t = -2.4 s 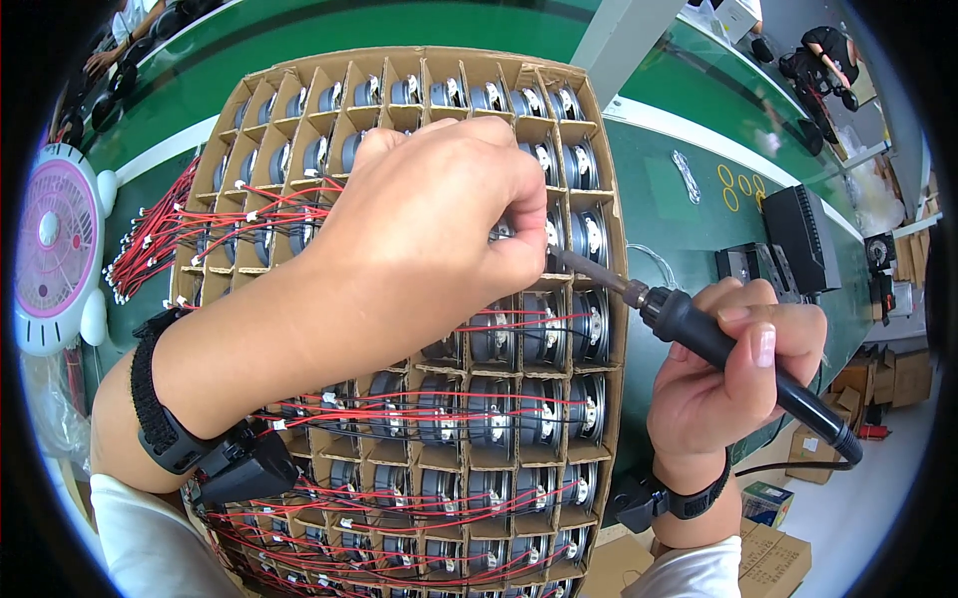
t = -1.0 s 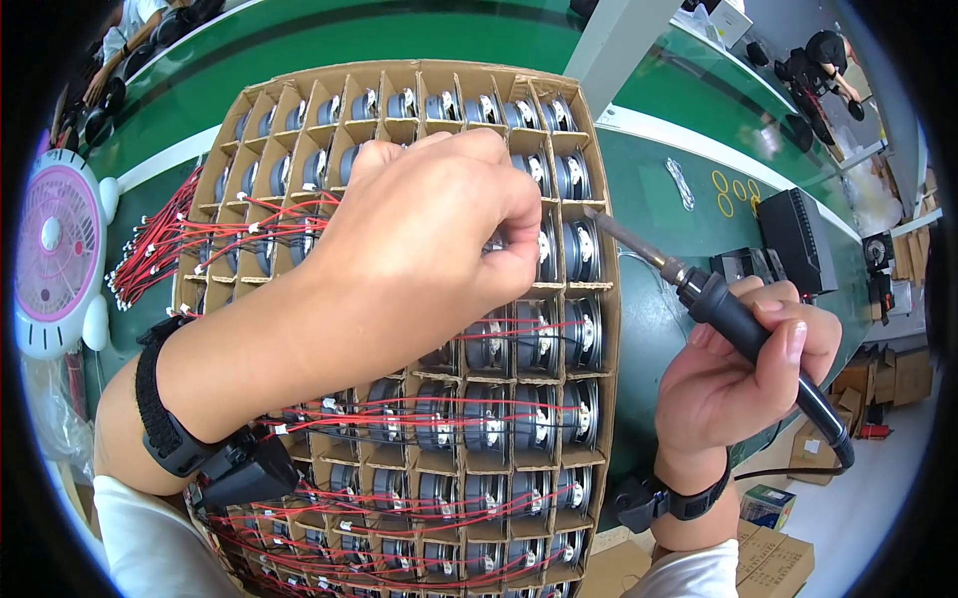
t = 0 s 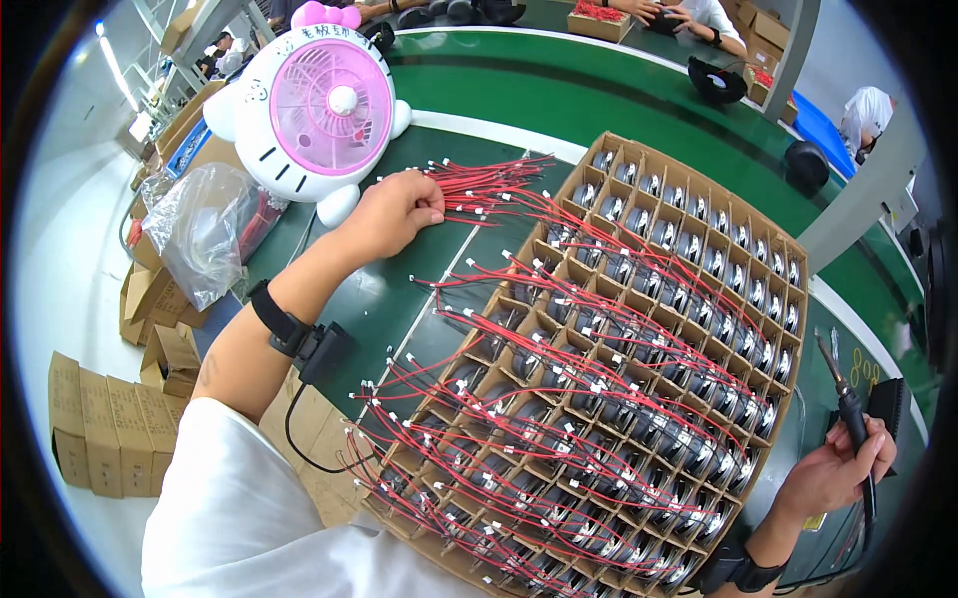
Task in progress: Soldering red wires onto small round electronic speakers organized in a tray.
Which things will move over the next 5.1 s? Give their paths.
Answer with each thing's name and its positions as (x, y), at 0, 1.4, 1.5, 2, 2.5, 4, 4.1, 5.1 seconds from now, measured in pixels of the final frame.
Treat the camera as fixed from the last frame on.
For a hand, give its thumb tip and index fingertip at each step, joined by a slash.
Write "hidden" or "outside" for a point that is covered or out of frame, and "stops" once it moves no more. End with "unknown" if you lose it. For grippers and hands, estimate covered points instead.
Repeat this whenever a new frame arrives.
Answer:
black soldering iron: (852, 414) (858, 421) (860, 423) (848, 430) (841, 429) (832, 433) stops
red and black wire lead: (457, 197) (733, 265) (740, 277) (738, 292) (734, 300) stops
left hand: (437, 215)/(433, 210) (762, 304)/(755, 296) (770, 318)/(768, 309) (771, 344)/(770, 337) (776, 351)/(771, 339) unknown
right hand: (877, 441)/(868, 424) (882, 430)/(874, 423) (884, 430)/(875, 426) (880, 428)/(868, 433) (873, 428)/(859, 434) (861, 439)/(853, 443) unknown

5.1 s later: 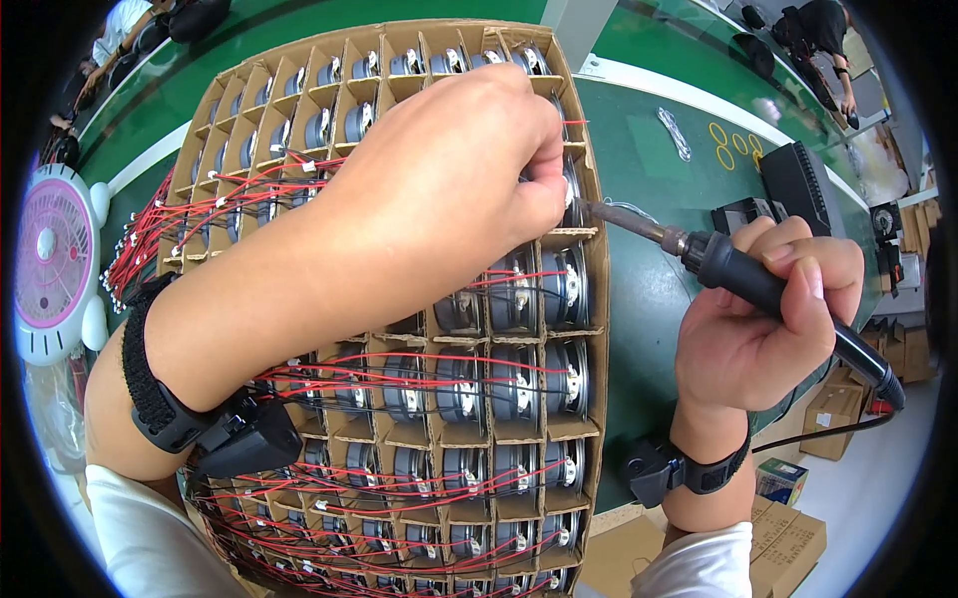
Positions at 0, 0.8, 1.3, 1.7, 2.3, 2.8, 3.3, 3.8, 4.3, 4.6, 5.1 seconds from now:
black soldering iron: (737, 274) (731, 269) (722, 278) (737, 274) (780, 214) (780, 208) (769, 244) (738, 251) (748, 244) (737, 246) (738, 239)
red and black wire lead: (422, 157) (424, 157) (427, 157) (428, 157) (426, 157) (423, 155) (415, 165) (415, 179) (415, 182) (422, 175) (411, 164)
left hand: (543, 179)/(517, 170) (542, 185)/(520, 175) (540, 183)/(518, 175) (534, 185)/(520, 176) (533, 193)/(520, 185) (534, 193)/(520, 183) (543, 149)/(530, 147) (537, 179)/(518, 172) (531, 180)/(514, 168) (532, 182)/(512, 169) (538, 179)/(519, 172)
right hand: (811, 276)/(793, 281) (801, 269)/(784, 274) (788, 279)/(772, 277) (810, 277)/(790, 273) (856, 259)/(821, 213) (854, 243)/(815, 203) (854, 243)/(814, 246) (818, 237)/(783, 248) (821, 232)/(794, 237) (801, 225)/(773, 234) (798, 222)/(772, 220)

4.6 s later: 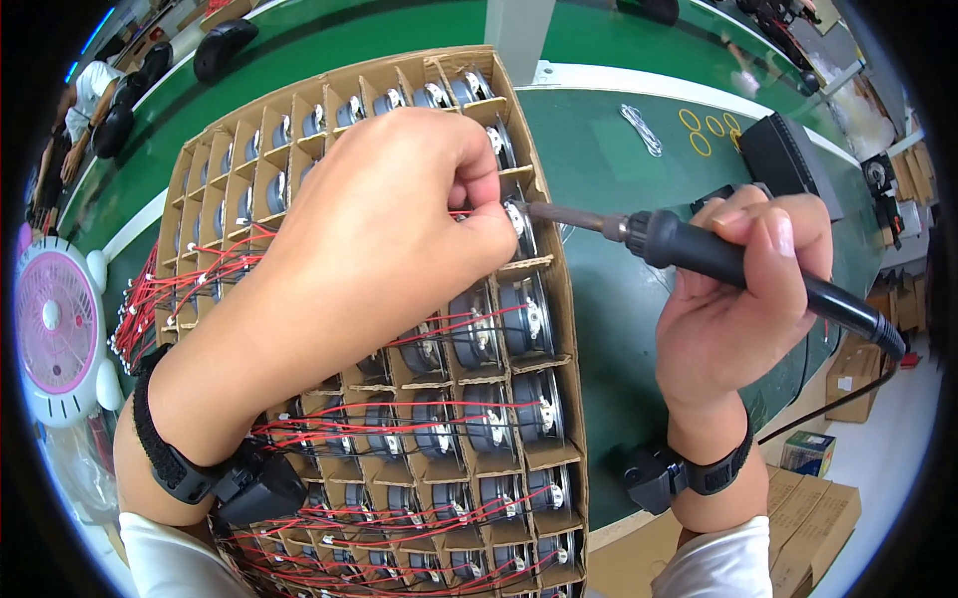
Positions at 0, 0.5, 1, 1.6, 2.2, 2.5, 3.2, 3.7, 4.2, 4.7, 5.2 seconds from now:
red and black wire lead: (374, 227) (360, 219) (356, 223) (360, 214) (358, 213) (357, 218) (355, 231) stops
right hand: (774, 217)/(744, 230) (770, 214)/(741, 215) (760, 215)/(730, 218) (749, 226)/(720, 225) (746, 233)/(720, 230) (772, 231)/(743, 223) (779, 239)/(746, 234) (780, 232)/(746, 228) (786, 233)/(753, 232) (774, 239)/(744, 249) (770, 238)/(743, 246)

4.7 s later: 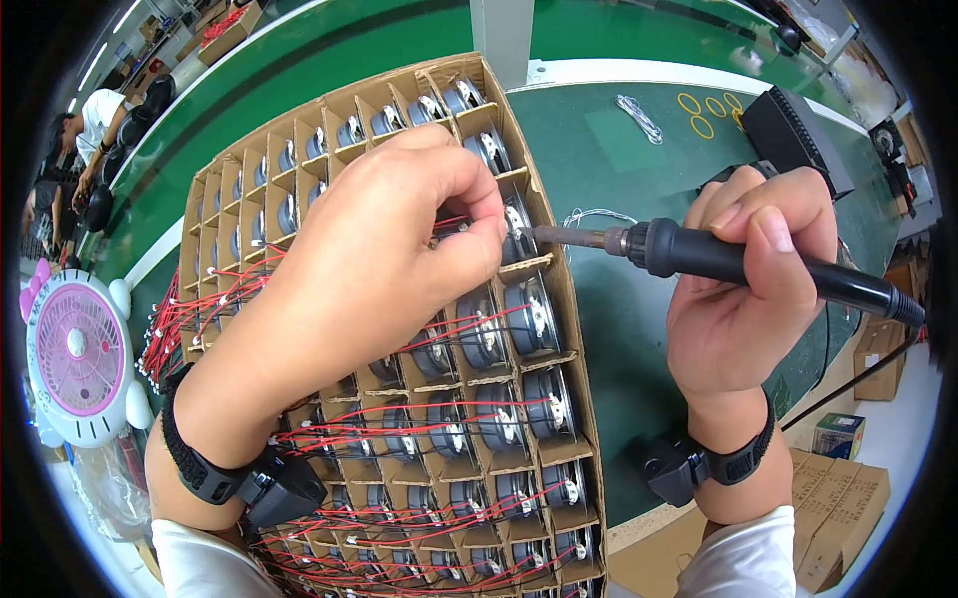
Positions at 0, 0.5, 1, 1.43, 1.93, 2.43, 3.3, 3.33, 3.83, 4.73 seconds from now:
black soldering iron: (707, 254) (700, 256) (692, 264) (697, 264) (718, 258) (738, 181) (746, 167) (747, 168) (761, 165) (717, 250)
left hand: (482, 228)/(467, 220) (489, 230)/(467, 218) (486, 227)/(464, 217) (486, 230)/(467, 218) (485, 229)/(466, 216) (484, 228)/(465, 215) (482, 232)/(468, 219) (482, 232)/(468, 219) (448, 213)/(453, 193) (181, 376)/(175, 350)
right hand: (771, 219)/(742, 232) (766, 218)/(741, 229) (760, 235)/(734, 240) (772, 235)/(747, 235) (797, 230)/(771, 233) (836, 193)/(784, 156) (833, 187)/(780, 145) (832, 187)/(779, 145) (834, 173)/(788, 145) (829, 280)/(744, 195)

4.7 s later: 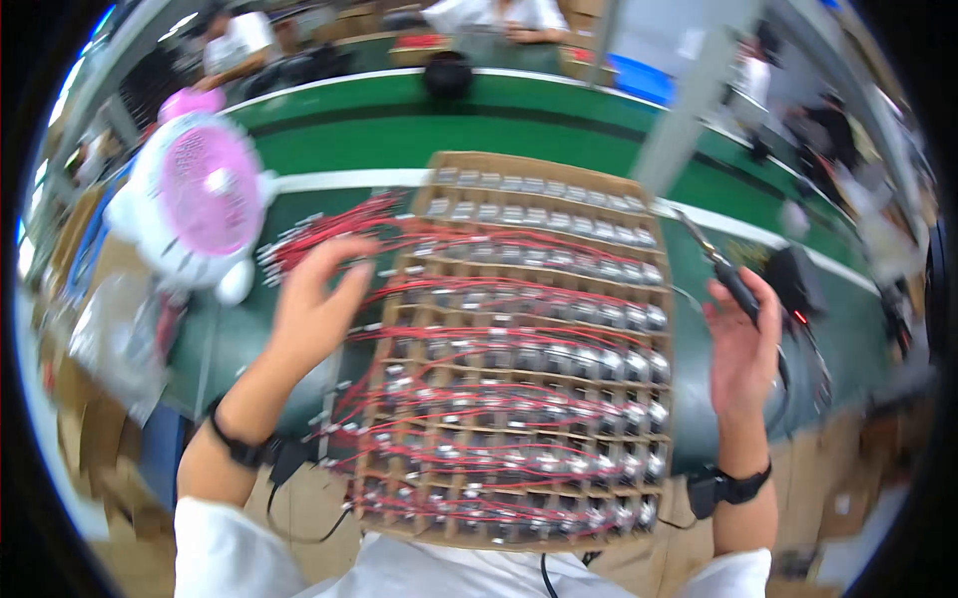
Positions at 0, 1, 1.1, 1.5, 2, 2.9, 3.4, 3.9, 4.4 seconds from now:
black soldering iron: (730, 280) (768, 319) (771, 319) (784, 303) stops
bundle of red wires: (322, 236) (322, 236) (322, 236) (322, 236) (322, 236) (322, 236) (327, 238) (277, 241) (279, 249)
loose strand of solder wire: (686, 295) (686, 295) (686, 295) (687, 299) (684, 229) (721, 374) stops
small coil of silver solder wire: (699, 245) (699, 245) (699, 245) (699, 245) (691, 237) (724, 337) stops
left hand: (358, 275)/(364, 254) (298, 427)/(299, 413) (302, 427)/(304, 413) (284, 411)/(287, 398) (284, 402)/(289, 394) (303, 402)/(306, 391) (340, 255)/(341, 213) (300, 241)/(296, 226) (460, 157)/(461, 154)
right hand: (775, 301)/(743, 272) (776, 314)/(763, 317) (777, 308)/(766, 310) (721, 306)/(729, 303) (698, 244)/(708, 246) (743, 394)/(743, 406) (641, 511)/(634, 509) (586, 546)/(570, 522) (530, 535)/(487, 510)

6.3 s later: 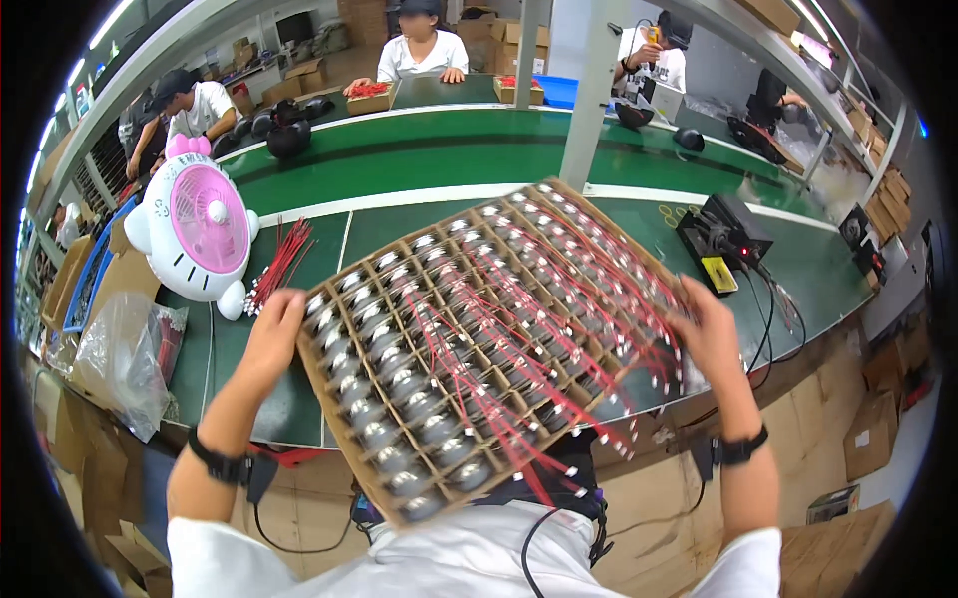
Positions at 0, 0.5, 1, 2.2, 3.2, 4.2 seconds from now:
cardboard tray of speakers: (486, 329) (475, 328) (505, 335) (460, 309) (434, 315) (466, 256)
left hand: (298, 297)/(305, 301) (279, 372)/(288, 354) (357, 412)/(353, 359) (302, 382)/(320, 353) (290, 382)/(296, 345) (354, 279)/(362, 264)
right hand: (669, 323)/(682, 281) (663, 322)/(666, 320) (603, 508)/(622, 431) (559, 459)/(581, 376) (626, 331)/(622, 318) (606, 295)/(593, 290)

